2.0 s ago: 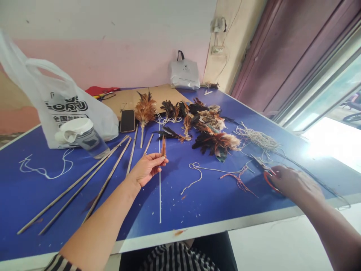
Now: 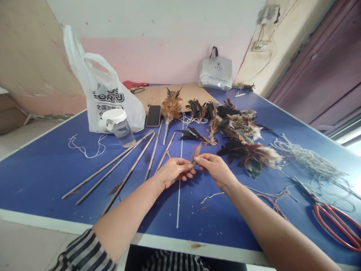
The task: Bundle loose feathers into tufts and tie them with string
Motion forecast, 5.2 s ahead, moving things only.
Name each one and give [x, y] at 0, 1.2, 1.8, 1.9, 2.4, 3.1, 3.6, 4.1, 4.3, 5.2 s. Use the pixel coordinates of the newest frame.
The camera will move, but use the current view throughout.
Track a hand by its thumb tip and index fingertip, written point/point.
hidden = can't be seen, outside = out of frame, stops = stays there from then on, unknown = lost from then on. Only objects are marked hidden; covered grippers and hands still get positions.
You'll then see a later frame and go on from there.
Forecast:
small brown feather tuft: [196, 154] [187, 147] [189, 150] [188, 149] [194, 153] stops
large dark and cream feather bundle: [251, 156] [251, 156] [251, 156] [251, 156] [251, 156] [250, 154] [270, 131] [283, 126] [264, 127] [267, 131]
strand of black and brown feathers: [237, 130] [237, 130] [237, 130] [237, 130] [237, 130] [237, 130] [237, 130] [237, 130] [237, 130] [222, 141]
left hand: [195, 166]/[194, 168] [190, 158]/[188, 160] [192, 161]/[191, 164] [192, 161]/[190, 164] [195, 165]/[195, 166] stops
right hand: [196, 156]/[196, 160] [191, 160]/[191, 160] [191, 165]/[192, 162] [190, 167]/[191, 161] [193, 161]/[193, 164] [275, 154]/[267, 147] [271, 148]/[272, 143] [280, 139]/[282, 141] [271, 142]/[276, 141] [232, 153]/[230, 155]

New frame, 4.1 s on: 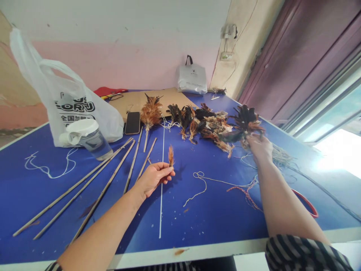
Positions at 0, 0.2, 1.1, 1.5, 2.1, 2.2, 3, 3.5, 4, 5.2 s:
large dark and cream feather bundle: [246, 125] [232, 127] [231, 131] stops
strand of black and brown feathers: [215, 133] [215, 133] [200, 142] [199, 144] [202, 147] [204, 148] [204, 148] [208, 146] [212, 142] [184, 149]
right hand: [246, 136]/[248, 137] [239, 139]/[244, 137] [209, 153]/[208, 155] [205, 151]/[208, 148] [209, 151]/[212, 153] [209, 149]/[215, 154] [216, 153]/[217, 155] [219, 148]/[225, 148] [220, 145]/[225, 146] [180, 171]/[177, 171]

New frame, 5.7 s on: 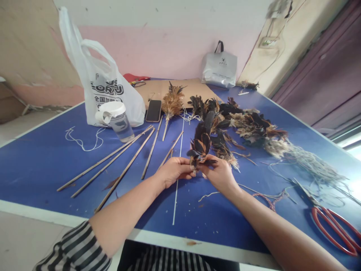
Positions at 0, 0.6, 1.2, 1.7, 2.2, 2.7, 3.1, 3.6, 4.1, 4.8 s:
small brown feather tuft: [193, 157] [192, 163] [186, 151] [192, 157] [195, 156] [199, 158] [199, 158] [191, 147] stops
strand of black and brown feathers: [208, 142] [212, 144] [214, 142] [214, 144] stops
left hand: [197, 168]/[196, 168] [201, 173]/[198, 174] [191, 161]/[191, 162] [198, 167]/[198, 168] [201, 170]/[201, 177] [201, 171]/[202, 173] [200, 171]/[200, 175] [193, 161]/[192, 163] stops
right hand: [199, 165]/[196, 164] [196, 164]/[194, 164] [211, 155]/[212, 153] [197, 162]/[200, 166] [197, 164]/[201, 169] [196, 163]/[198, 169] [196, 163]/[198, 170] [222, 159]/[220, 161] [216, 160]/[218, 162] [218, 157]/[216, 154]

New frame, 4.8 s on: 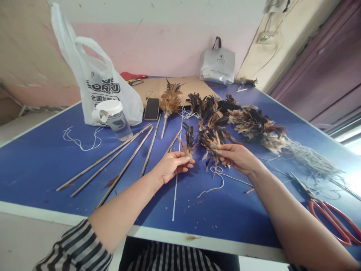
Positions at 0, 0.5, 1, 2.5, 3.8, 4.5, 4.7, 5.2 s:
small brown feather tuft: [188, 145] [194, 142] [203, 144] [200, 165] [193, 150] [191, 148] [180, 141] [184, 134]
strand of black and brown feathers: [212, 142] [212, 141] [220, 143] [215, 148] [214, 145] [213, 144] [211, 144] [211, 141]
left hand: [191, 159]/[191, 159] [198, 152]/[200, 150] [206, 150]/[205, 150] [198, 176]/[201, 173] [198, 165]/[200, 166] [195, 162]/[197, 163] [188, 154]/[189, 154] [187, 149]/[189, 146]
right hand: [216, 153]/[214, 151] [212, 158]/[212, 156] [222, 150]/[220, 145] [204, 185]/[202, 188] [200, 161]/[199, 164] [201, 157]/[201, 160] [203, 156]/[203, 157] [203, 164]/[202, 163]

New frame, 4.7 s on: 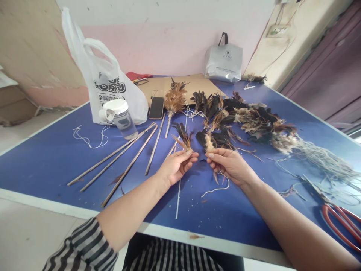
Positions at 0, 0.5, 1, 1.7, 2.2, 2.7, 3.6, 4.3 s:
small brown feather tuft: [184, 140] [189, 133] [193, 138] [197, 148] [201, 149] [195, 143] [186, 140] [196, 146]
left hand: [192, 153]/[193, 153] [191, 147]/[193, 145] [195, 153]/[198, 151] [200, 160]/[200, 162] [201, 161]/[199, 162] [197, 155]/[197, 154] [190, 154]/[193, 152] [201, 160]/[200, 158]
right hand: [207, 155]/[207, 157] [207, 164]/[207, 162] [208, 165]/[205, 163] [210, 162]/[206, 160] [211, 159]/[209, 159] [210, 162]/[207, 161] [204, 157]/[205, 153] [203, 157]/[203, 157]

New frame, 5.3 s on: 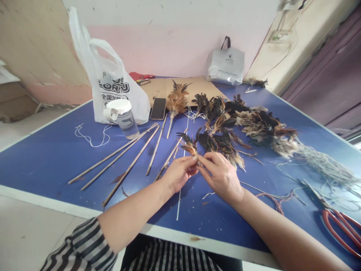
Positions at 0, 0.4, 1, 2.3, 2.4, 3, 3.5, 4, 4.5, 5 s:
left hand: [198, 157]/[200, 160] [200, 160]/[202, 163] [202, 162]/[204, 165] [202, 164]/[204, 166] [203, 164]/[204, 165] [203, 161]/[207, 159] [206, 165]/[209, 165] [204, 161]/[208, 161] [199, 156]/[202, 158] [197, 155]/[197, 160]
right hand: [201, 167]/[196, 158] [201, 167]/[200, 161] [203, 169]/[202, 163] [203, 169]/[204, 164] [203, 169]/[204, 164] [203, 162]/[203, 171] [205, 164]/[207, 169] [204, 161]/[204, 166] [214, 157]/[212, 156] [218, 161]/[220, 163]

